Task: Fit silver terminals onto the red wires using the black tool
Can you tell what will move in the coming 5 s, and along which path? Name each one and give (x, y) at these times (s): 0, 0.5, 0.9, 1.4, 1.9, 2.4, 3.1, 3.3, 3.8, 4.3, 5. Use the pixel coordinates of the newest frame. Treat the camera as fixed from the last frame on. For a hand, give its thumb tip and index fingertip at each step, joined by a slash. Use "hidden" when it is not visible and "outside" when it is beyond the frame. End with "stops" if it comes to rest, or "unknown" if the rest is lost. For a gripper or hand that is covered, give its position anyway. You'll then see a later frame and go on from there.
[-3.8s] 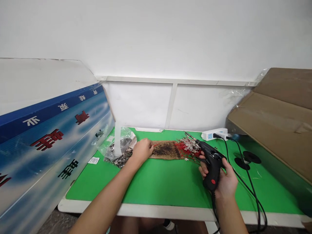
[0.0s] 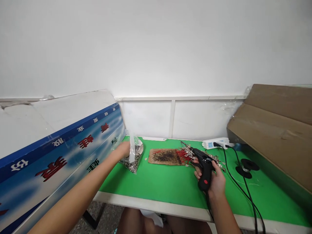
handful of silver terminals: hidden hidden hidden hidden (120, 140) (162, 148) (169, 157) stops

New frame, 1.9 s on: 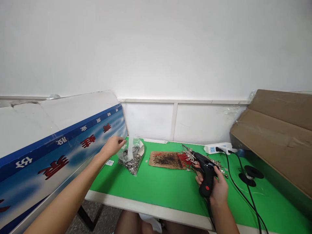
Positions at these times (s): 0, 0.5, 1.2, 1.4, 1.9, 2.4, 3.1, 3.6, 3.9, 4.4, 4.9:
handful of silver terminals: (121, 141) (164, 150) (169, 158) stops
left hand: (125, 141)/(123, 146) (163, 149)/(163, 151) (171, 156)/(171, 156) (171, 155)/(169, 156) (171, 156)/(170, 156) (171, 154)/(170, 155) (170, 155)/(170, 157) (168, 156)/(168, 158) (167, 157)/(169, 157) (165, 160)/(167, 158) (165, 161)/(169, 157)

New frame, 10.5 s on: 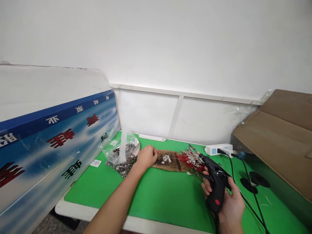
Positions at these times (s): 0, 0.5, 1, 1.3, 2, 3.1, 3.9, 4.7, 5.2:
black soldering gun: (215, 180) (217, 181) (216, 180) (213, 180) (200, 183) (198, 184) stops
short red wire: hidden hidden hidden hidden (157, 162) (160, 168) stops
left hand: (155, 153)/(155, 155) (156, 151)/(154, 152) (154, 155)/(157, 154) (151, 163)/(154, 162) (153, 160)/(157, 158) (155, 165)/(154, 166) stops
right hand: (227, 179)/(210, 169) (227, 177)/(210, 169) (228, 177)/(208, 169) (219, 176)/(204, 169) (195, 178)/(187, 183) (191, 181)/(186, 188) (190, 181)/(187, 192) (189, 181)/(187, 192) (188, 181)/(185, 190)

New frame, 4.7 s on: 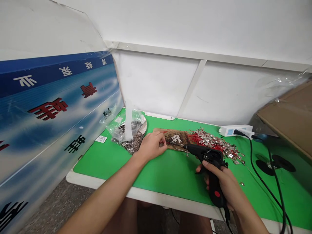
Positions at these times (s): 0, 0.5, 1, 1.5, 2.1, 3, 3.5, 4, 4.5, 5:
black soldering gun: (212, 164) (211, 164) (212, 163) (212, 163) (225, 165) (236, 166) (243, 169) (236, 166) (232, 164) (235, 165)
short red wire: (169, 146) (169, 146) (169, 146) (169, 147) (167, 146) (167, 144) (202, 137) hidden hidden hidden
left hand: (164, 144)/(163, 144) (164, 144)/(164, 144) (164, 144)/(163, 144) (164, 144)/(163, 144) (163, 144)/(163, 144) (164, 144)/(164, 145) (206, 138)/(200, 136) (180, 140)/(179, 138) (181, 141)/(182, 139) (179, 135)/(179, 135)
right hand: (203, 160)/(198, 170) (202, 160)/(196, 167) (202, 160)/(197, 170) (203, 159)/(195, 165) (225, 162)/(214, 155) (245, 164)/(227, 156) (253, 168)/(238, 158) (245, 162)/(227, 153) (244, 160)/(223, 151) (248, 161)/(224, 152)

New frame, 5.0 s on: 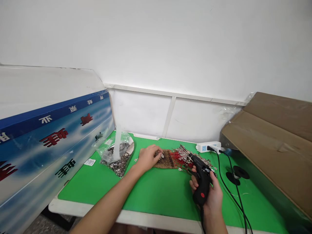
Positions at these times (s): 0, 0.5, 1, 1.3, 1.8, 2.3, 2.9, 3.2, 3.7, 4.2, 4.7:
black soldering gun: (202, 177) (202, 177) (202, 177) (202, 177) (202, 177) (202, 176) (202, 178) (202, 178) (202, 177) (197, 177) (196, 179)
left hand: (161, 154)/(161, 154) (157, 161)/(158, 161) (158, 161)/(160, 158) (156, 160)/(158, 160) (152, 152)/(152, 152) (148, 152)/(146, 154) (148, 151)/(146, 152) (148, 149)/(146, 150) (153, 153)/(152, 155) (151, 160)/(153, 159) (150, 162)/(153, 161)
right hand: (209, 171)/(195, 166) (209, 172)/(195, 166) (210, 172)/(196, 167) (210, 173)/(196, 167) (210, 173)/(196, 167) (210, 173)/(194, 168) (210, 174)/(195, 169) (210, 174)/(195, 168) (210, 173)/(194, 167) (196, 175)/(189, 172) (195, 177)/(188, 171)

